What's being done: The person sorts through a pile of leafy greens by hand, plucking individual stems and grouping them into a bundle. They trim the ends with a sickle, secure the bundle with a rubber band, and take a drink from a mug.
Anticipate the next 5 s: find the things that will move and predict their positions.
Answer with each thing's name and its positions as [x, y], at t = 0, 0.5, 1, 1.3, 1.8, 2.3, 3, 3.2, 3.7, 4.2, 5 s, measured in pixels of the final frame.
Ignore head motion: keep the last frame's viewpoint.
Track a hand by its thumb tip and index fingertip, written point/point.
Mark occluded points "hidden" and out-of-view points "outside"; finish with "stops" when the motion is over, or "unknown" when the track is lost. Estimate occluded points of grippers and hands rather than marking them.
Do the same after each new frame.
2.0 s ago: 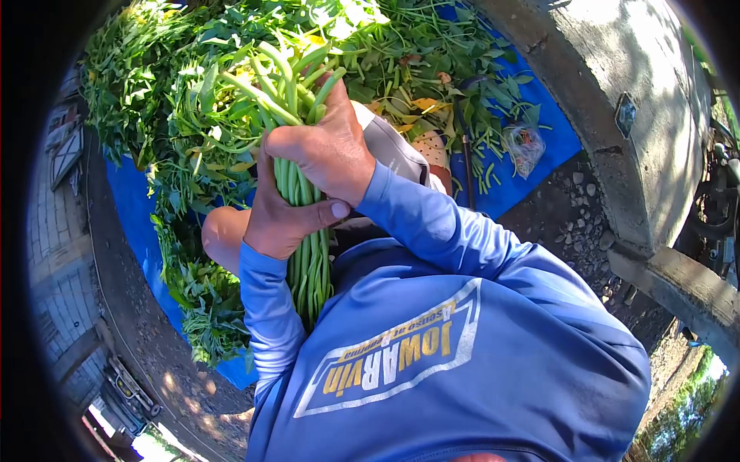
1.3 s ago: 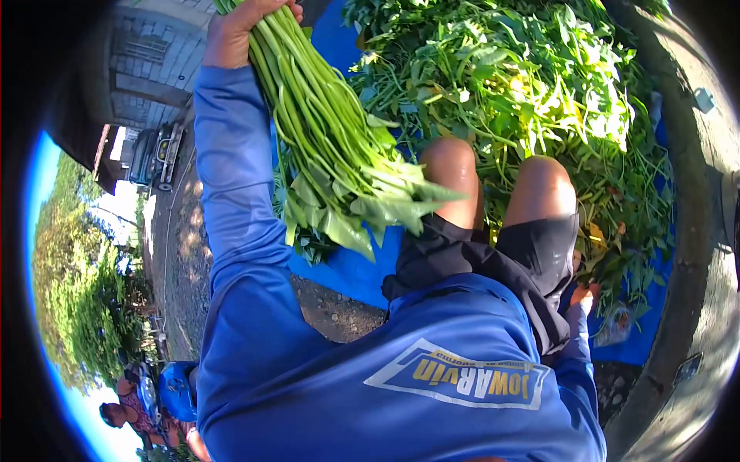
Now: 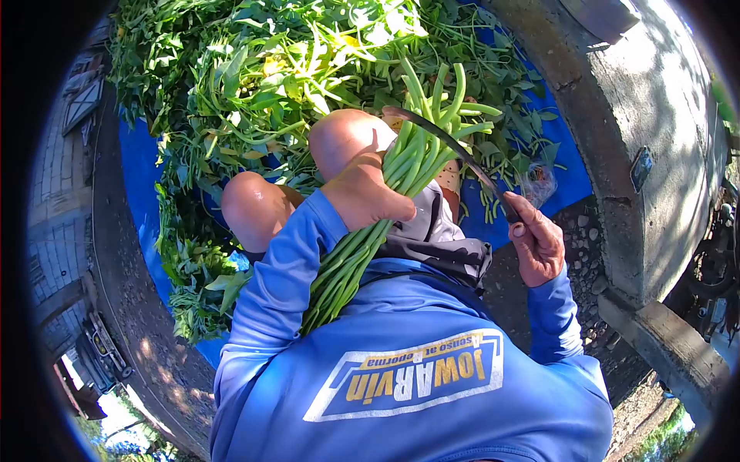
bundle of leafy green stems: [376, 214] [385, 204] [346, 191] [245, 250] [205, 344] [343, 245] [333, 238] [319, 254] [332, 241] [362, 238] [398, 194]
sickle with red handle: [476, 171] [478, 163] [478, 147] [472, 172] [469, 165] stops
orange rubber band: hidden hidden hidden hidden hidden [554, 167] hidden hidden hidden hidden [262, 250]
left hand: [408, 212]/[409, 176] [423, 208]/[433, 181] [381, 187]/[382, 157] [215, 207]/[215, 159] [177, 320]/[168, 279] [363, 225]/[360, 204] [366, 242]/[334, 147] [299, 189]/[316, 153] [318, 162]/[345, 170] [362, 175]/[347, 198] [365, 236]/[364, 227]
right hand: [514, 226]/[510, 199] [513, 214]/[512, 185] [481, 172]/[488, 163] [514, 185]/[514, 182] [541, 177]/[542, 172] [558, 174]/[560, 164] [323, 213]/[319, 187] [319, 212]/[313, 183] [327, 211]/[320, 188] [391, 236]/[383, 204] [283, 277]/[247, 257]

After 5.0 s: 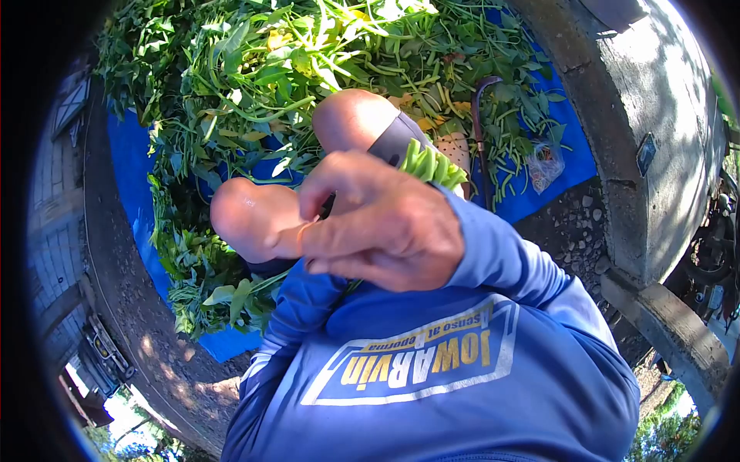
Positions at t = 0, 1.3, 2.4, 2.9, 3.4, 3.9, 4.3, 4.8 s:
bundle of leafy green stems: [430, 171] [386, 213] [380, 209] [382, 211] [288, 244] [361, 224] [387, 210] [324, 221]
orange rubber band: [302, 237] [386, 206] [392, 198] [393, 200] [294, 213] [371, 191] [396, 189] [331, 179]
left hand: [396, 216]/[393, 206] [389, 244]/[365, 212] [382, 238]/[362, 204] [382, 239]/[365, 206] [306, 274]/[332, 244] [379, 249]/[344, 201] [391, 239]/[360, 194] [351, 240]/[341, 180]
right hand: [327, 267]/[285, 247] [427, 134]/[412, 124] [410, 158]/[409, 153] [409, 170]/[410, 159] [335, 219]/[294, 113] [411, 162]/[397, 76] [432, 160]/[418, 142] [424, 127]/[405, 113]

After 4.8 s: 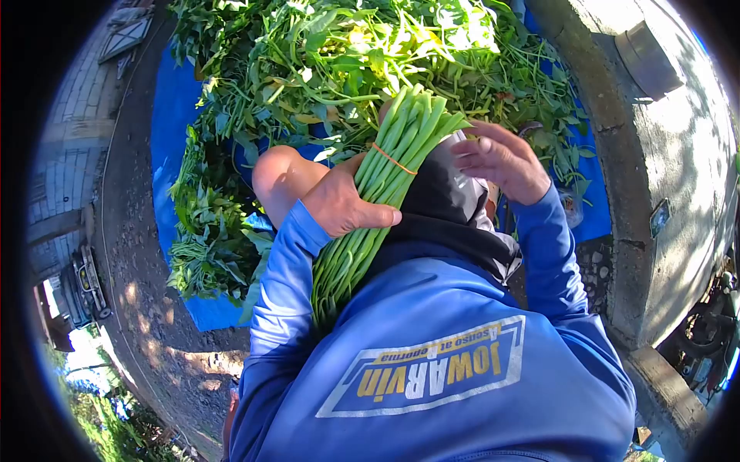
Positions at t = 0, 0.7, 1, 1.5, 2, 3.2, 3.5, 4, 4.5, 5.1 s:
bundle of leafy green stems: [376, 196] [118, 238] hidden [369, 233] [388, 219] [357, 211] [326, 213] [320, 219] [313, 247] [152, 295]
orange rubber band: [393, 161] hidden hidden [388, 202] [413, 187] [369, 181] [330, 189] [325, 199] [322, 211] [102, 277]
left hand: [398, 217]/[399, 166] [80, 224]/[96, 106] unknown
right hand: [482, 139]/[464, 128] [80, 292]/[136, 54] unknown

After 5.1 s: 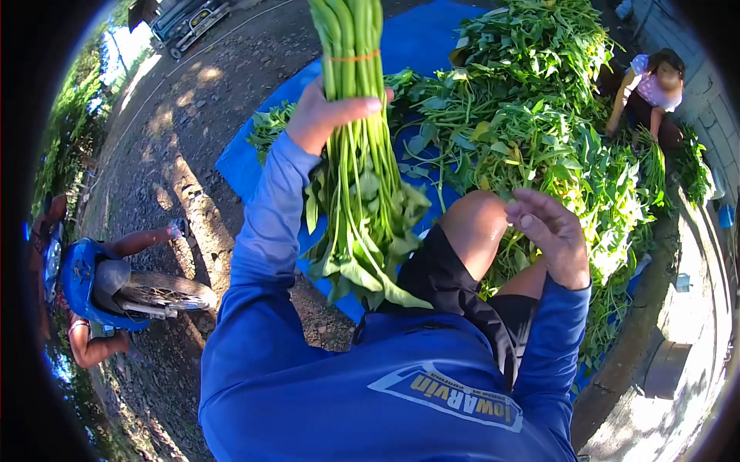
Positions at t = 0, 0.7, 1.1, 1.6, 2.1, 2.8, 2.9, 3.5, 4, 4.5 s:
bundle of leafy green stems: [358, 139] [332, 77] [449, 87] [505, 98] [494, 94] [484, 85] [483, 88] [465, 66] [534, 81] [455, 152]
orange rubber band: [353, 59] outside outside outside outside outside outside outside outside [527, 114]
left hand: [374, 106]/[378, 73] [290, 12]/[309, 5] outside outside outside outside outside outside outside [496, 185]/[505, 143]
right hand: [522, 221]/[518, 191] [570, 269]/[573, 256] [445, 135]/[518, 24] [512, 137]/[550, 50] [517, 104]/[534, 94] [522, 115]/[538, 91] [512, 126]/[529, 88] [490, 208]/[499, 159] [509, 124]/[600, 45] [478, 235]/[516, 166]

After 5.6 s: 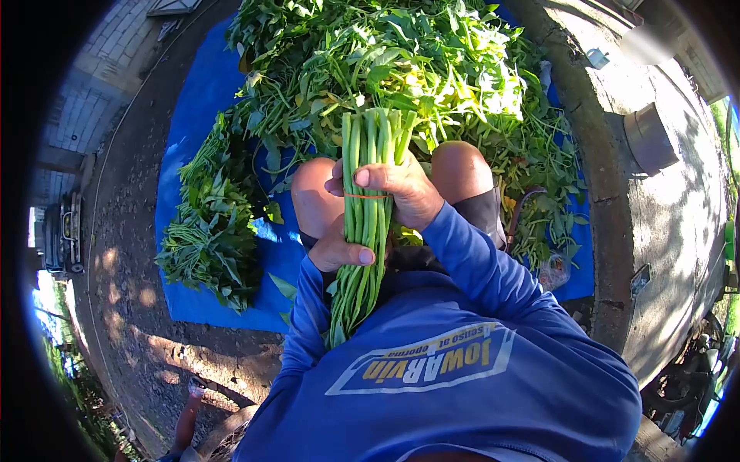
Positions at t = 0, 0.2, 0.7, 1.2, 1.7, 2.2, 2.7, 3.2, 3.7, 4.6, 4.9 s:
bundle of leafy green stems: [364, 219] [358, 222] [271, 214] [175, 156] [216, 138] [216, 138] [216, 138] [216, 138] [216, 138] hidden hidden
orange rubber band: [368, 196] [319, 184] [214, 161] [126, 176] hidden hidden hidden hidden hidden hidden hidden
single curved leafy stem: hidden hidden hidden hidden hidden [368, 115] [353, 77] [386, 93] [376, 80] [374, 75] [356, 77]
left hand: [369, 256]/[385, 230] [355, 246]/[379, 229] [253, 250]/[238, 200] [140, 171]/[139, 186] [274, 24]/[275, 28] [331, 63]/[329, 73] [351, 61]/[354, 65] [382, 72]/[394, 70] [373, 57]/[380, 55] [370, 48]/[386, 48] [355, 39]/[376, 38]
right hand: [362, 177]/[345, 159] [342, 187]/[334, 177] [273, 167]/[273, 116] [519, 124]/[520, 116] [392, 137]/[393, 131] [396, 135]/[390, 129] [385, 124]/[378, 106] [409, 148]/[411, 148] [488, 140]/[483, 145] [439, 174]/[438, 171] [628, 151]/[626, 139]

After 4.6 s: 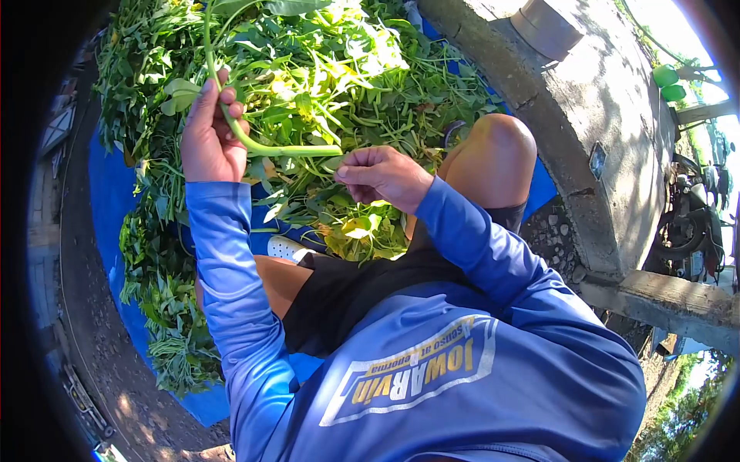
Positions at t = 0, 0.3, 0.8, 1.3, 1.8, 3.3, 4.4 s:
single curved leafy stem: [225, 110] [209, 123] [207, 92] [215, 101] [219, 100] [172, 177] [176, 174]
white printed mug with spoon: outside outside outside outside outside [384, 96] [505, 111]
left hand: [206, 85]/[225, 74] [188, 85]/[211, 71] [203, 94]/[211, 90] [216, 104]/[219, 109] [221, 101]/[221, 105] [168, 161]/[171, 165] [171, 153]/[174, 158]
right hand: [342, 170]/[341, 167] [537, 46]/[528, 35] [447, 64]/[448, 55] outside outside [459, 97]/[465, 85] unknown

